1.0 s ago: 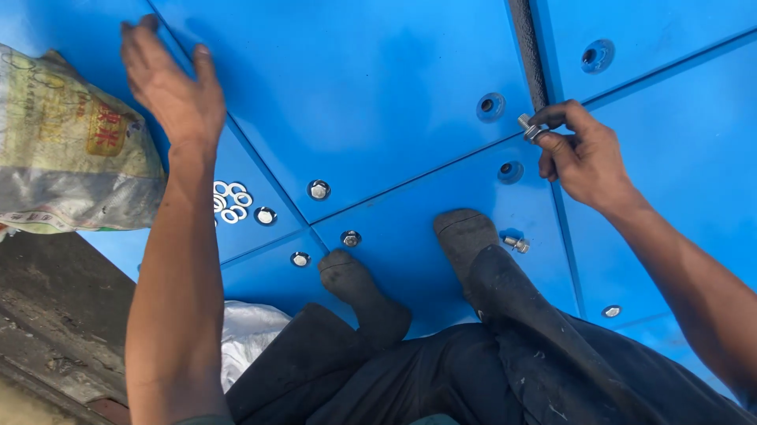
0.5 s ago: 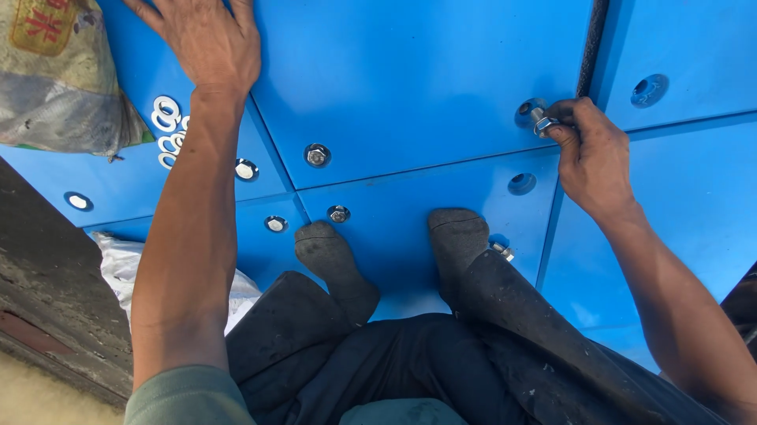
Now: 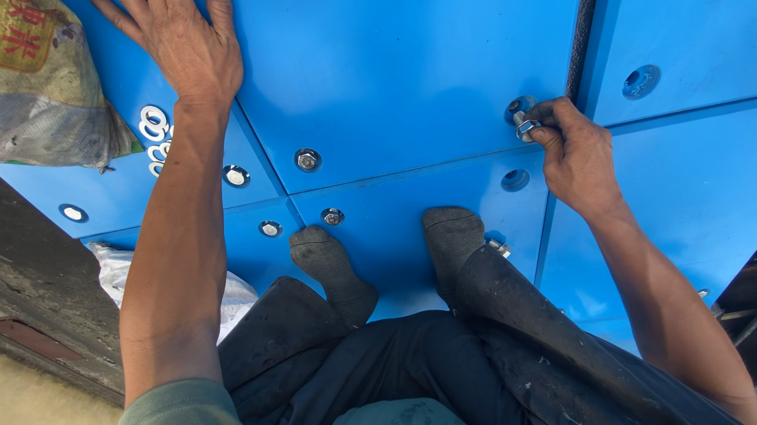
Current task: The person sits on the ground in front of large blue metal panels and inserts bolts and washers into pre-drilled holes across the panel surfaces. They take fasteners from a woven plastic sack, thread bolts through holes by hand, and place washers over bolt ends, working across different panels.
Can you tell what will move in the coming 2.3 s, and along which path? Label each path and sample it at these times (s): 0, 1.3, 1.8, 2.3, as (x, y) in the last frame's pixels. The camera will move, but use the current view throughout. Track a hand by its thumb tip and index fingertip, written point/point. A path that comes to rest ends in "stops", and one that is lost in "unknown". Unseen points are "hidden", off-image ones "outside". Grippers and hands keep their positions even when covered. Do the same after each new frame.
silver hex bolt with washer: (524, 126) (518, 117) (510, 120) (514, 114)
right hand: (535, 129)/(531, 121) (535, 111)/(543, 110) (513, 132)/(514, 114) (506, 128)/(535, 126)

